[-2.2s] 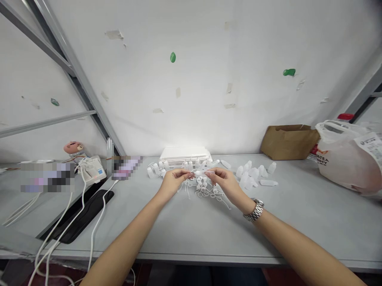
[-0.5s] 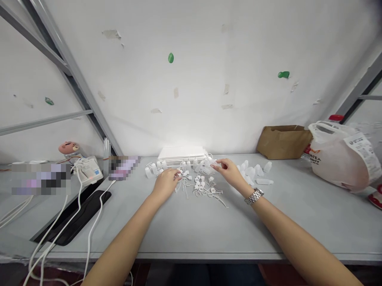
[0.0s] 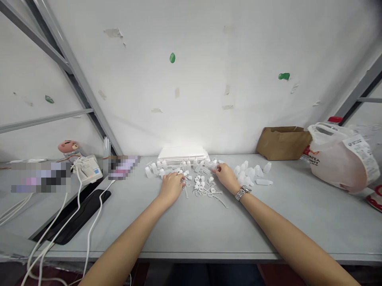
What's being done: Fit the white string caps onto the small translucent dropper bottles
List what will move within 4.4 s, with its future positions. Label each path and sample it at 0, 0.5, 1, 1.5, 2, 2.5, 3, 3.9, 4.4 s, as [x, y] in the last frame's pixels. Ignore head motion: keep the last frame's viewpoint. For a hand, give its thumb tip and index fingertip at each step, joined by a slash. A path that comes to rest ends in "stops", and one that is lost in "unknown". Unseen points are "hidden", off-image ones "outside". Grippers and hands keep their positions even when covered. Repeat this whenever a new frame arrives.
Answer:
small translucent dropper bottle: [237, 170] [236, 171] [236, 172] [219, 167] [195, 184] [198, 176] [198, 178] stops
white string cap: hidden hidden [184, 176] [181, 171] [182, 169] [189, 171] [193, 172] stops
left hand: [184, 183]/[185, 180] [186, 183]/[185, 184] [186, 178]/[187, 179] [185, 169]/[183, 169] [184, 166]/[180, 168] [190, 170]/[194, 170] [194, 174]/[195, 170] stops
right hand: [214, 169]/[216, 171] [225, 162]/[225, 158] [237, 171]/[236, 171] [218, 170]/[216, 166] [197, 188]/[197, 189] [199, 181]/[198, 181] [197, 182]/[198, 182] [198, 182]/[196, 185] [201, 179]/[197, 186]

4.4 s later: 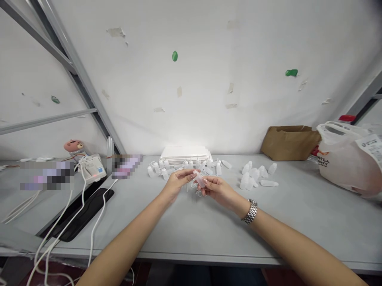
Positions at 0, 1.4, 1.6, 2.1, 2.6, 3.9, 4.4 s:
small translucent dropper bottle: [201, 181] [201, 176] [202, 173] [201, 175] [201, 174] [201, 177] [200, 178]
white string cap: [195, 172] [180, 172] [176, 181] [177, 180] [178, 178] [193, 173] [192, 173]
left hand: [195, 174]/[197, 171] [183, 170]/[181, 170] [177, 180]/[174, 179] [175, 185]/[179, 181] [175, 182]/[180, 179] [193, 172]/[193, 170] [194, 173]/[194, 170]
right hand: [204, 180]/[200, 186] [204, 179]/[198, 181] [207, 176]/[200, 178] [205, 177]/[199, 179] [206, 177]/[199, 179] [202, 181]/[200, 180] [202, 179]/[199, 185]

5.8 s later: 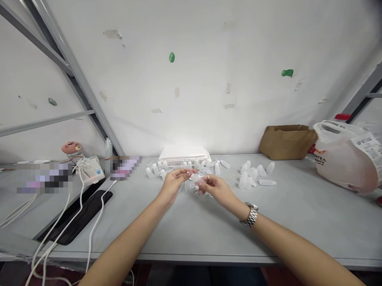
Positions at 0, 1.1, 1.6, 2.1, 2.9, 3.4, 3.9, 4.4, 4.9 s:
small translucent dropper bottle: [198, 180] [197, 181] [207, 170] [205, 171] [201, 176] [201, 178] [202, 182] [203, 176] [201, 177]
white string cap: [191, 174] [192, 175] [195, 181] [196, 178] [192, 175] [192, 177] [194, 180] [195, 176] [193, 176]
left hand: [192, 173]/[193, 172] [192, 172]/[192, 170] [197, 179]/[197, 179] [196, 178]/[196, 174] [190, 178]/[191, 167] [190, 179]/[193, 172] [190, 181]/[194, 175] [192, 180]/[194, 171] [188, 178]/[193, 172]
right hand: [197, 183]/[200, 187] [199, 180]/[195, 190] [211, 167]/[209, 173] [209, 169]/[205, 171] [204, 177]/[200, 176] [202, 180]/[199, 178] [201, 183]/[198, 181] [204, 175]/[202, 178] [203, 176]/[201, 180]

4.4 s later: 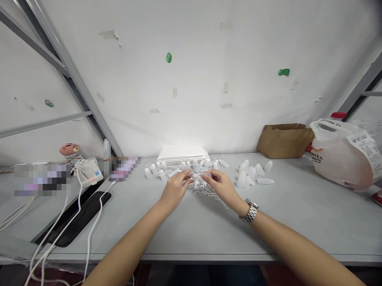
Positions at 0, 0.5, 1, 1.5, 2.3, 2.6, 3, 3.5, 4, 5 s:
small translucent dropper bottle: [201, 176] [200, 177] [200, 179] [213, 168] [222, 165] stops
small translucent dropper bottle: hidden hidden hidden hidden [272, 204] [272, 204] [281, 212] [247, 196] [197, 172] [199, 174]
white string cap: [193, 176] [192, 176] [192, 178] [207, 167] [220, 162] hidden hidden hidden hidden hidden
white string cap: hidden hidden hidden hidden hidden hidden hidden hidden [183, 176] [192, 176]
left hand: [191, 179]/[193, 171] [186, 178]/[192, 172] [187, 180]/[192, 174] [183, 175]/[184, 171] [182, 184]/[179, 185] [184, 178]/[180, 178] [183, 177]/[181, 177] [182, 180]/[181, 176] [184, 176]/[184, 178] [191, 174]/[191, 175]
right hand: [203, 175]/[200, 178] [202, 175]/[200, 180] [202, 176]/[199, 181] [209, 170]/[212, 169] [221, 165]/[225, 163] [249, 170]/[251, 165] [281, 218]/[274, 208] [251, 200]/[253, 203] [201, 175]/[200, 179] [202, 176]/[202, 179]

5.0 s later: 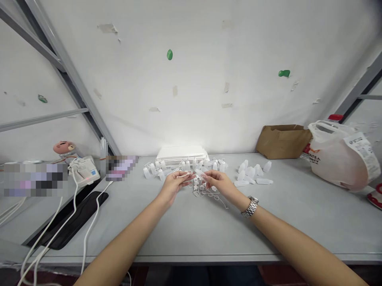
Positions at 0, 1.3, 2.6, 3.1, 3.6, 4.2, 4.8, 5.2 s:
small translucent dropper bottle: [201, 174] [199, 180] [200, 182] [198, 180] [200, 182] [204, 176] [199, 178] [198, 179]
left hand: [191, 174]/[191, 175] [193, 176]/[195, 175] [196, 177]/[197, 177] [197, 178]/[198, 173] [197, 180]/[198, 179] [189, 180]/[193, 177] [190, 172]/[192, 170] [190, 173]/[193, 169]
right hand: [202, 176]/[202, 179] [200, 181]/[199, 183] [198, 184]/[198, 183] [199, 183]/[197, 182] [198, 185]/[198, 186] [201, 179]/[200, 179] stops

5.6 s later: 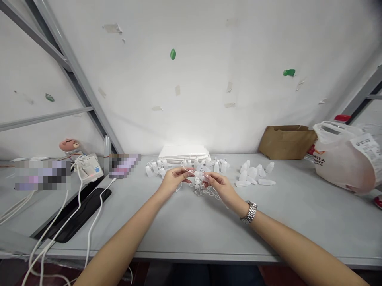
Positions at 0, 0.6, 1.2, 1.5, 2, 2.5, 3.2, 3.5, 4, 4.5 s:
left hand: [192, 172]/[195, 170] [195, 180]/[196, 176] [196, 177]/[196, 174] [195, 179]/[195, 176] [194, 178]/[195, 174] [193, 176]/[195, 172] [189, 169]/[192, 168] [189, 168]/[191, 165] [191, 171]/[193, 166] [189, 175]/[194, 172]
right hand: [206, 176]/[201, 177] [205, 180]/[199, 178] [205, 175]/[203, 176] [203, 179]/[205, 182] [202, 183]/[200, 178] [204, 177]/[205, 185] [211, 172]/[209, 168] [209, 176]/[206, 170] stops

